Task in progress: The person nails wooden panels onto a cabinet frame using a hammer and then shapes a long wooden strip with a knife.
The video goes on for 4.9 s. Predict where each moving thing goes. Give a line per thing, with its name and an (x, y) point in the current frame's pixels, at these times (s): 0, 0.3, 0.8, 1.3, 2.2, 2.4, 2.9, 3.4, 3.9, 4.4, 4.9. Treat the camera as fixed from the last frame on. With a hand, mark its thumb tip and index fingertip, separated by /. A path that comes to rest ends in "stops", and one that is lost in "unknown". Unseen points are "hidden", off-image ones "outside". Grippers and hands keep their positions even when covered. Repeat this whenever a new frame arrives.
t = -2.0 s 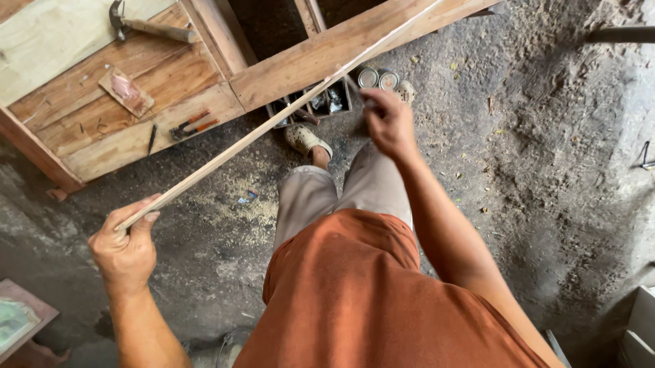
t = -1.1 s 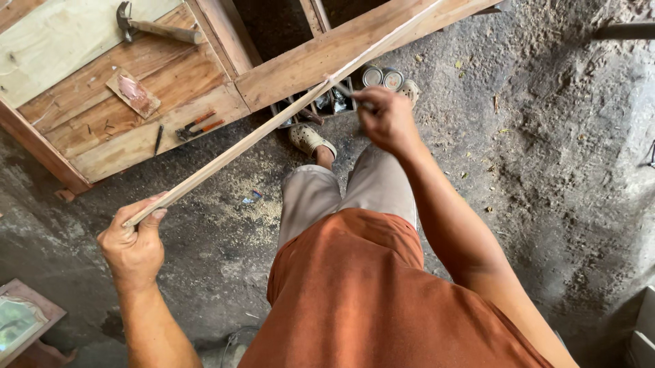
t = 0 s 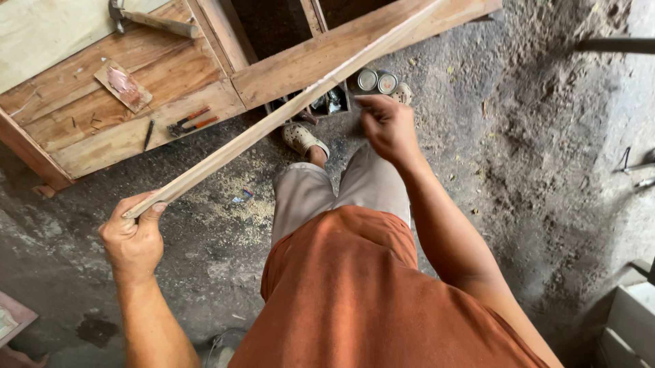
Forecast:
long light wooden plank: (292, 107) (289, 108) (279, 119) (265, 128) (189, 162) (182, 163) (185, 159) (185, 161) (190, 157) (194, 135) (243, 120)
small knife: (355, 97) (349, 83) (357, 88) (331, 98) (135, 113) (136, 113) (125, 116) (143, 118) (134, 123) (204, 93) (295, 109)
left hand: (162, 198)/(154, 196) (169, 201)/(161, 197) (173, 198)/(169, 191) (164, 219)/(160, 213) (188, 195)/(185, 189) (190, 197)/(182, 191) (193, 193)/(189, 188) (194, 194)/(189, 188) (197, 191)/(191, 185) (169, 193)/(165, 189) (160, 205)/(155, 198)
right hand: (364, 113)/(357, 102) (364, 102)/(359, 91) (368, 101)/(364, 91) (351, 107)/(343, 102) (137, 113)/(133, 112) (144, 110)/(134, 109) (132, 114)/(127, 114) (145, 113)/(142, 115) (136, 120)/(137, 121) (211, 102)/(209, 98) (310, 127)/(307, 116)

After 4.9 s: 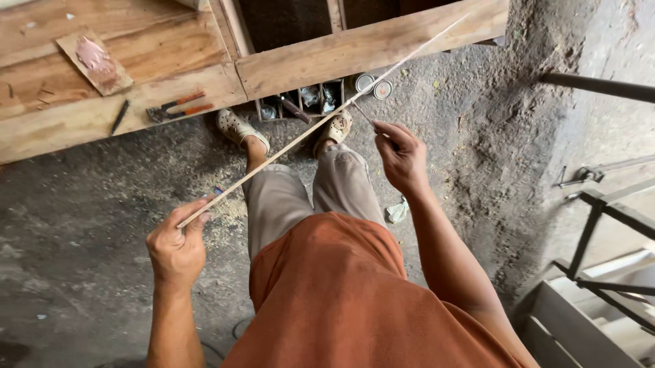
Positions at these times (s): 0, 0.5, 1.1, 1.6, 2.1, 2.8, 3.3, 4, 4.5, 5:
long light wooden plank: (323, 121) (350, 118) (355, 120) (363, 119) (366, 122) (369, 121) (365, 124) (367, 123) stops
small knife: (366, 117) (377, 124) (372, 125) (383, 118) (387, 119) (395, 115) (384, 124) (373, 131) (392, 119) (367, 139)
left hand: (206, 208)/(202, 199) (233, 207)/(227, 198) (241, 203)/(234, 195) (245, 202)/(238, 193) (248, 200)/(240, 192) (251, 199)/(243, 191) stops
right hand: (381, 139)/(378, 126) (385, 140)/(382, 126) (387, 137)/(382, 123) (396, 134)/(389, 122) (399, 141)/(394, 125) (407, 138)/(400, 123) (406, 137)/(396, 126) (397, 141)/(388, 129) (399, 141)/(390, 126) (387, 154)/(382, 136)

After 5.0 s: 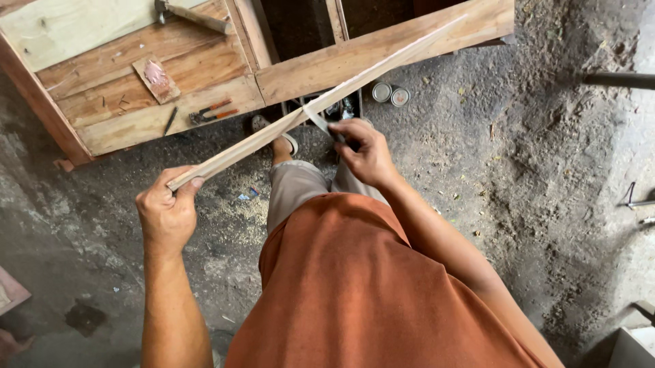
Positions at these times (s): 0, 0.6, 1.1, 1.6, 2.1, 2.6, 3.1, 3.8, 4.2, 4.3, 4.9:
small knife: (322, 125) (319, 123) (313, 120) (327, 116) (304, 134) (296, 130) (292, 145) (307, 130) (284, 156) (301, 124) (330, 131)
right hand: (345, 139)/(337, 121) (339, 147)/(330, 129) (337, 140)/(327, 126) (343, 132)/(334, 119) (321, 151)/(311, 133) (321, 151)/(308, 135) (313, 162)/(301, 146) (335, 138)/(323, 126) (308, 161)/(298, 146) (318, 150)/(307, 136) (350, 143)/(338, 134)

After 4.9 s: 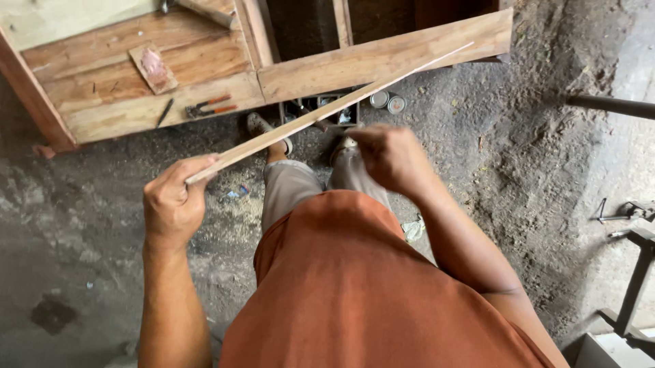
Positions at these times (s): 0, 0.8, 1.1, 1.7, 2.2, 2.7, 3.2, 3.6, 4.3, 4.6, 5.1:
long light wooden plank: (330, 109) (303, 120) (266, 137) (233, 138) (234, 134) (236, 136) (238, 137) (247, 112) (348, 82) (355, 81) (368, 82)
small knife: (342, 129) (367, 94) (229, 90) (179, 88) (184, 88) (186, 93) (162, 94) (274, 84) (329, 112) (339, 106) (343, 109)
left hand: (210, 167)/(210, 158) (213, 169)/(214, 164) (224, 177)/(223, 173) (227, 178)/(225, 174) (230, 176)/(228, 171) (232, 175)/(228, 169) (226, 174)/(224, 168) (198, 157)/(197, 151) (244, 135)/(242, 127) (258, 124)/(256, 115) (267, 116)/(265, 107)
right hand: (361, 143)/(350, 133) (383, 105)/(377, 94) (236, 88)/(237, 84) (187, 85)/(182, 85) (191, 85)/(186, 85) (189, 91)/(190, 92) (165, 90)/(170, 94) (280, 87)/(281, 83) (342, 134)/(338, 118) (351, 135)/(350, 119) (367, 123)/(361, 112)

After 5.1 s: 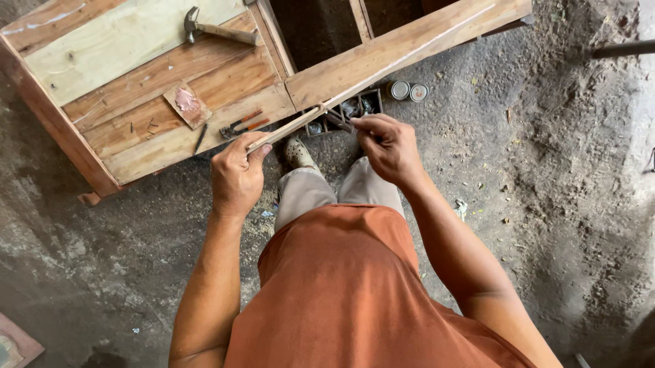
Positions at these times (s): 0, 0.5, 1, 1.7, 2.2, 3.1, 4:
small knife: (340, 119) (331, 120) (327, 123) (326, 125) (310, 135) (295, 138) (300, 125)
right hand: (366, 127)/(357, 118) (354, 133)/(346, 122) (350, 135)/(342, 124) (341, 140)/(333, 130) (338, 143)/(328, 130) (320, 152)/(309, 137) (319, 147)/(307, 131)

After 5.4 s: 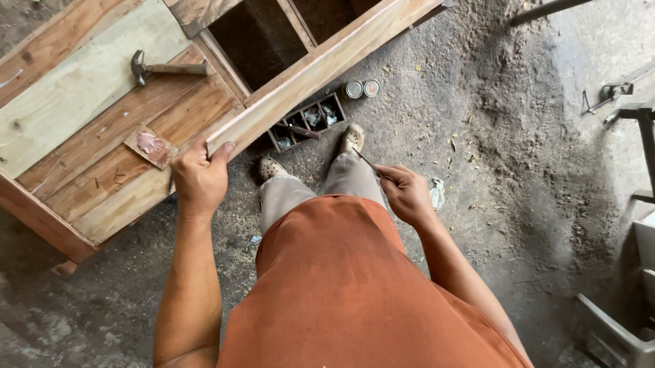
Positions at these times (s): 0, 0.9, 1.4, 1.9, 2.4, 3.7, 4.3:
long light wooden plank: (302, 84) (404, 30) (426, 23) outside (343, 26) (246, 143) (247, 126)
small knife: (369, 164) (452, 105) (454, 100) (451, 100) (437, 98) (323, 71) (324, 76)
left hand: (233, 144)/(225, 139) (349, 112)/(308, 49) (360, 93)/(379, 69) outside (184, 85)/(171, 72) (105, 257)/(101, 254) (119, 223)/(115, 217)
right hand: (384, 179)/(377, 168) (463, 113)/(459, 107) (466, 111)/(461, 105) (463, 111)/(458, 104) (448, 109)/(441, 101) (330, 83)/(326, 72) (335, 78)/(329, 74)

